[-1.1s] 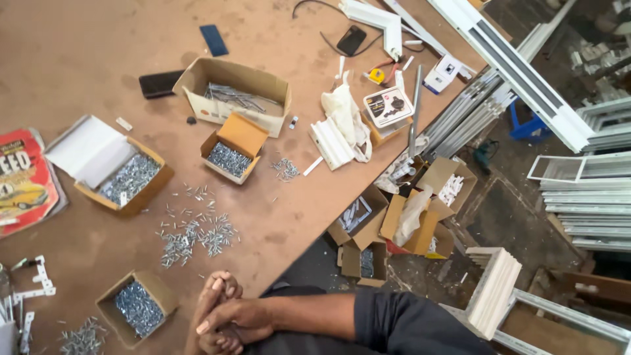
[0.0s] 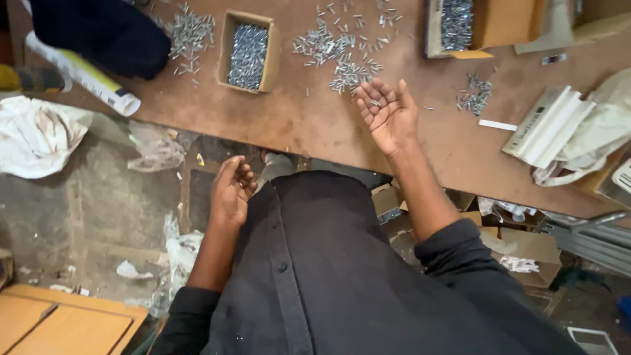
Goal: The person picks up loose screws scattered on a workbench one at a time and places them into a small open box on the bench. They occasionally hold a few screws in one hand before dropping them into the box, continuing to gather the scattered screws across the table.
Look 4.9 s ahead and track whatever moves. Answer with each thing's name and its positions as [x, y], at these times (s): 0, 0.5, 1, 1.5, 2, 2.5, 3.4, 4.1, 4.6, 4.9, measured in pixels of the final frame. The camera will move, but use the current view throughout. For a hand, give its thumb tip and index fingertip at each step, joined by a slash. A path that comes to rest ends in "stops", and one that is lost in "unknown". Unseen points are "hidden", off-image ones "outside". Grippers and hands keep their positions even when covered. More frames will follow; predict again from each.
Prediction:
handful of small silver screws: [378, 104] hidden hidden hidden hidden hidden hidden hidden [393, 64] [364, 77]
left hand: [233, 161]/[240, 160] [230, 182]/[236, 178] [234, 176]/[239, 173] [236, 175]/[242, 172] [239, 175]/[244, 171] [238, 176]/[244, 173] [241, 171]/[247, 169] [244, 169]/[249, 167] [244, 175]/[250, 173] [267, 152]/[274, 151]
right hand: [403, 80]/[375, 82] [374, 64]/[376, 63] [368, 64]/[371, 59] [363, 61]/[368, 58] [387, 40]/[389, 43] [384, 53]/[375, 42] [389, 37]/[392, 36] [395, 31]/[399, 30] [399, 26]/[397, 30] [392, 46]/[362, 53]

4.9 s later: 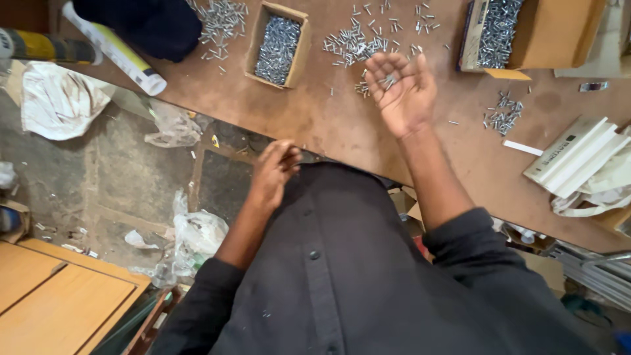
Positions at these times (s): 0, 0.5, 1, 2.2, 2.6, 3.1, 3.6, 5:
small open cardboard box of screws: [276, 46] [276, 46] [276, 46] [277, 61] [269, 40] stops
left hand: [283, 145]/[290, 144] [317, 104]/[336, 106] [248, 35]/[247, 30] [306, 33]/[308, 20] [337, 64]/[345, 47] [342, 39]/[348, 40] [340, 32]/[351, 36] [337, 46]/[340, 45]
right hand: [424, 53]/[393, 57] [307, 136]/[294, 111] [338, 141]/[339, 138] [346, 176]/[350, 173] [346, 175]/[350, 173] [350, 183]/[354, 179] stops

